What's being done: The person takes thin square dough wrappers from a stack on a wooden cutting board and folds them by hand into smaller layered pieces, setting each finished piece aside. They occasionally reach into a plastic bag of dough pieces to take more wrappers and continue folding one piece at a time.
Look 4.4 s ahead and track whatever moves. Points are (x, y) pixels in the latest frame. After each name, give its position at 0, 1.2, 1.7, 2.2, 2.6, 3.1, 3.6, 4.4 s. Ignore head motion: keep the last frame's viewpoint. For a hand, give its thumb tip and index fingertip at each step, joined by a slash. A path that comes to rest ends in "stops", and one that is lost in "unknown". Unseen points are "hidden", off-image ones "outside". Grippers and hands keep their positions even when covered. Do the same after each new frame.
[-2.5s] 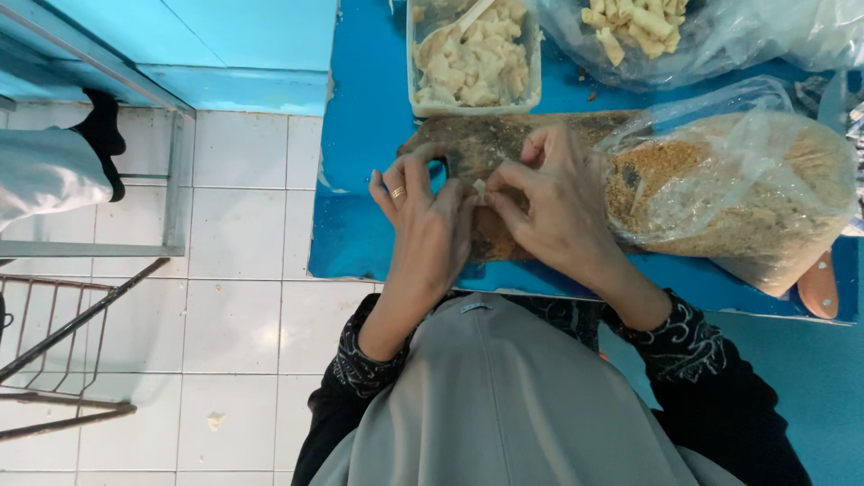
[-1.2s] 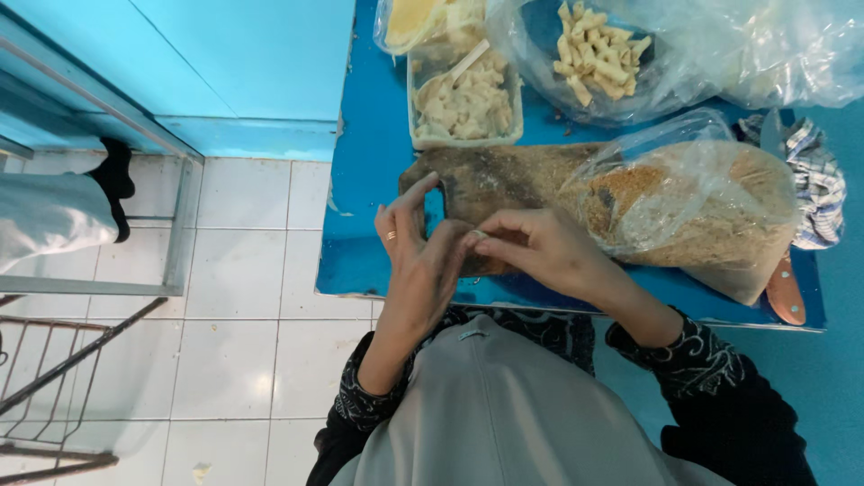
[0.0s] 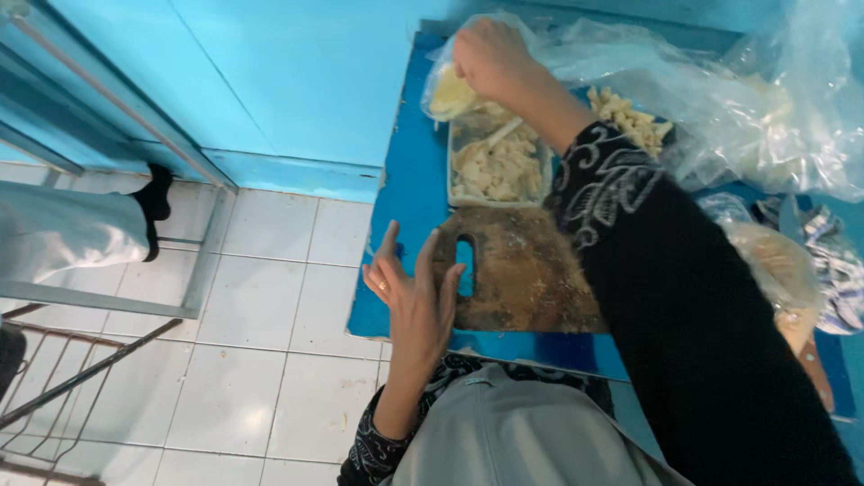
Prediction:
stack of pale yellow dough wrappers: (451, 92) (451, 90) (454, 94) (448, 94) (497, 60) (579, 233) (548, 267) (513, 281)
left hand: (460, 266)/(433, 232) (468, 265)/(450, 237) (469, 265)/(455, 240) (469, 267)/(454, 243) (460, 267)/(449, 247) (498, 331)/(467, 281) (488, 323)/(457, 248) (493, 283)/(499, 272)
right hand: (458, 61)/(451, 61) (450, 91)/(447, 58) (454, 83)/(465, 61) (445, 116)/(461, 89) (493, 56)/(514, 54) (593, 247)/(597, 226) (562, 269)/(571, 253) (538, 295)/(556, 262)

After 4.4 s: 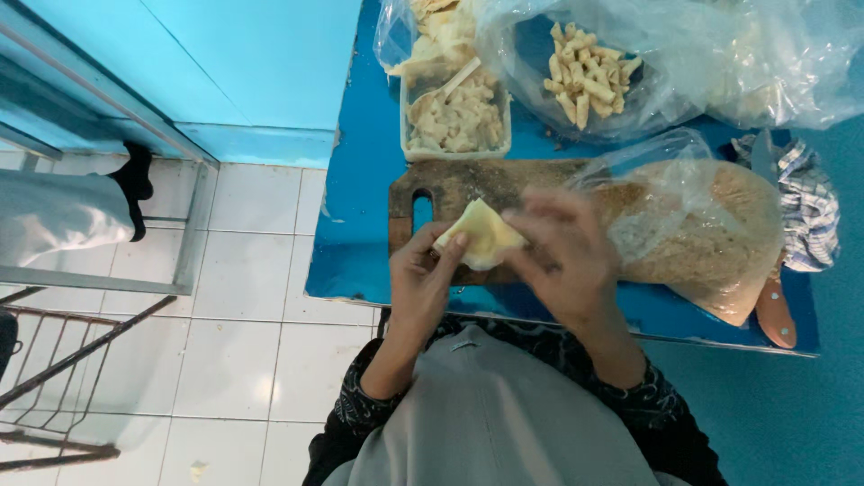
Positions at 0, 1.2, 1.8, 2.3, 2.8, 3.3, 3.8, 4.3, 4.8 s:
stack of pale yellow dough wrappers: (479, 236) (493, 253) (435, 251) (385, 247) (374, 237) stops
thin dough wrapper: hidden hidden (532, 229) (536, 216) (475, 241) (485, 236) (494, 242) (533, 256) (480, 217)
thin dough wrapper: hidden hidden hidden hidden hidden hidden hidden (424, 243) (369, 243)
left hand: (462, 240)/(469, 229) (485, 261)/(488, 250) (412, 245)/(422, 241) (365, 225)/(355, 214) (439, 236)/(472, 238) (457, 260)/(498, 240) (469, 256)/(494, 239) (386, 242)/(423, 213) (325, 245)/(362, 208)
right hand: (503, 249)/(517, 213) (511, 257)/(511, 244) (568, 218)/(554, 209) (561, 218)/(566, 200) (498, 267)/(501, 251) (482, 258)/(490, 246) (496, 253)/(507, 223) (543, 228)/(546, 217) (480, 199)/(476, 192)

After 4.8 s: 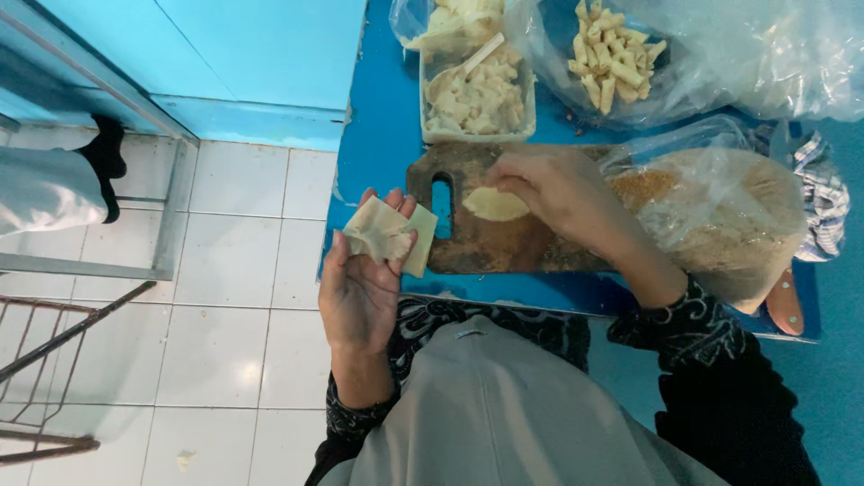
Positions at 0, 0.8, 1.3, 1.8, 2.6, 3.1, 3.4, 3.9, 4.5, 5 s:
thin dough wrapper: (494, 204) (493, 231) (496, 201) (485, 195) (492, 187) (492, 187) (492, 187) (477, 192) (492, 187) (493, 182)
thin dough wrapper: (379, 229) (414, 230) (429, 233) (455, 227) (520, 237) (513, 210) (519, 208) (513, 223) (508, 208) (508, 208)
left hand: (335, 231)/(371, 192) (368, 225)/(407, 187) (384, 224)/(425, 189) (404, 219)/(442, 183) (484, 241)/(484, 205) (477, 231)/(479, 186) (485, 243)/(477, 207) (479, 241)/(476, 201) (481, 241)/(479, 204) (464, 236)/(464, 196)
right hand: (495, 184)/(491, 177) (499, 206)/(481, 175) (508, 182)/(501, 158) (492, 184)/(480, 159) (509, 238)/(504, 224) (498, 211)/(508, 185) (518, 191)/(515, 175) (489, 199)/(499, 187) (504, 167)/(503, 150) (508, 216)/(511, 203)

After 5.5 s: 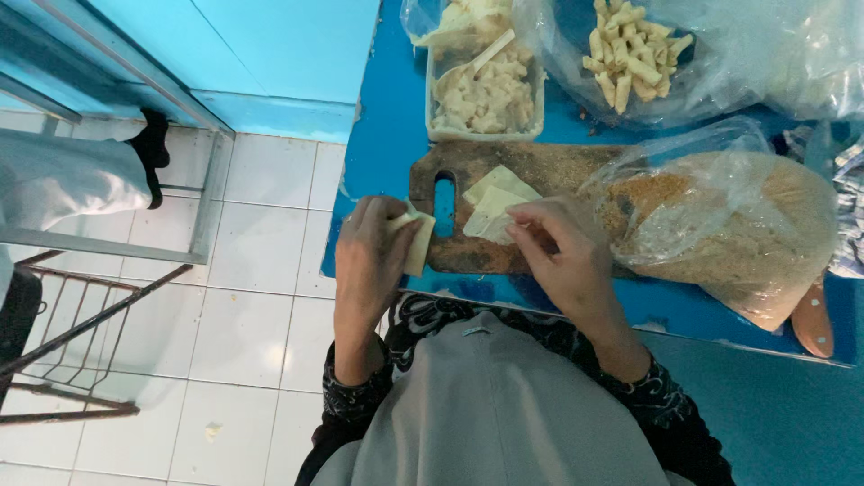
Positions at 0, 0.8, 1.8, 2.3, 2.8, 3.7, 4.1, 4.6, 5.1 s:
stack of pale yellow dough wrappers: (416, 238) (507, 233) (499, 251) (390, 227) (376, 227) stops
thin dough wrapper: hidden hidden (540, 248) (519, 241) (493, 234) (512, 236) stops
left hand: (415, 221)/(397, 212) (481, 244)/(489, 212) (485, 248)/(489, 247) (374, 225)/(364, 200) (478, 254)/(475, 229) (514, 251)/(504, 227) (518, 256)/(503, 226) (523, 263)/(503, 231) (526, 262)/(507, 236)
right hand: (511, 230)/(514, 213) (525, 239)/(540, 197) (563, 236)/(552, 229) (523, 241)/(524, 229) (512, 253)/(507, 222) (552, 125)/(551, 125) (572, 143)/(541, 148) (541, 225)/(498, 201) (575, 174)/(512, 154)

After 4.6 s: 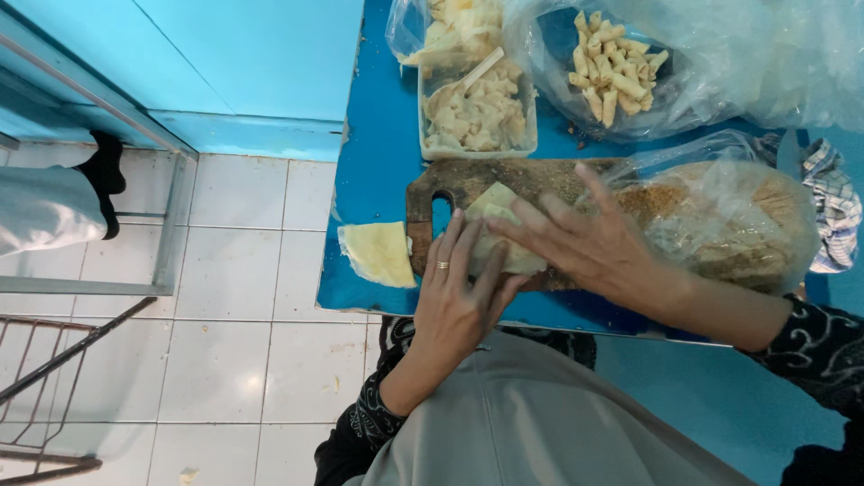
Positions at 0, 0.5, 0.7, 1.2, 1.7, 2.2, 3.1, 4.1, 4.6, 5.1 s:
thin dough wrapper: (517, 255) (517, 255) (517, 255) (517, 255) (517, 255) (503, 244) (503, 248) (502, 240) (493, 239) (494, 239)
left hand: (520, 277)/(499, 246) (522, 275)/(501, 251) (522, 275)/(501, 244) (514, 288)/(496, 247) (469, 277)/(454, 261) (462, 271)/(460, 265) (489, 268)/(491, 249) (483, 257)/(477, 249) (482, 252)/(477, 243) (481, 253)/(482, 241)
right hand: (535, 237)/(492, 216) (562, 185)/(501, 168) (571, 160)/(511, 138) (615, 241)/(590, 207) (596, 242)/(604, 220) (495, 281)/(490, 258) (534, 264)/(526, 244) (497, 266)/(497, 247) (496, 248)/(502, 236) (500, 246)/(501, 240)

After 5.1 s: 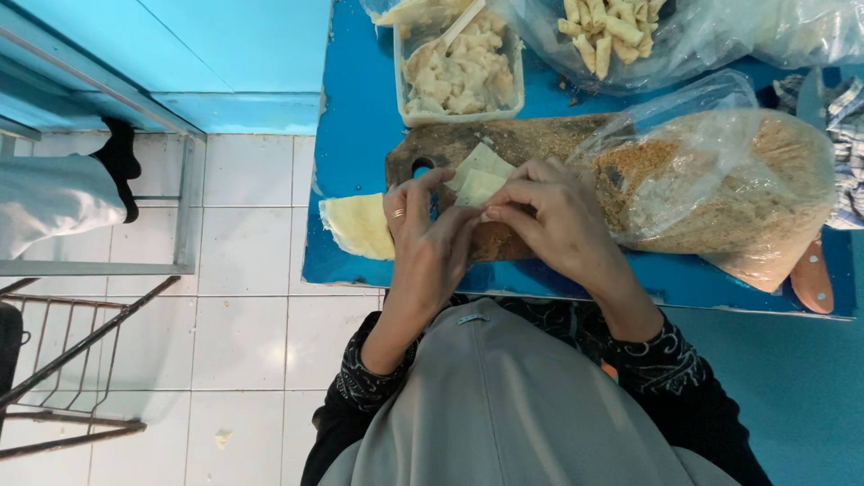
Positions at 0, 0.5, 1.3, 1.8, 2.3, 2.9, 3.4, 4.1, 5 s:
thin dough wrapper: (482, 184) (482, 184) (482, 184) (482, 184) (482, 184) (481, 188) (482, 186) (481, 185) (491, 213)
thin dough wrapper: (477, 207) (475, 210) (488, 208) (483, 209) (480, 210) (466, 214) (468, 212) (480, 204) (488, 229)
left hand: (473, 222)/(474, 209) (475, 221)/(473, 209) (477, 232)/(481, 214) (475, 239)/(482, 215) (476, 242)/(484, 216) (447, 242)/(436, 224) (451, 236)/(448, 221) (475, 234)/(477, 210) (479, 246)/(478, 233)
right hand: (493, 214)/(496, 208) (496, 214)/(496, 204) (560, 222)/(545, 200) (531, 228)/(510, 209) (525, 232)/(509, 209) (508, 240)/(490, 212) (506, 240)/(490, 213) (505, 231)/(494, 215) (499, 242)/(504, 235)

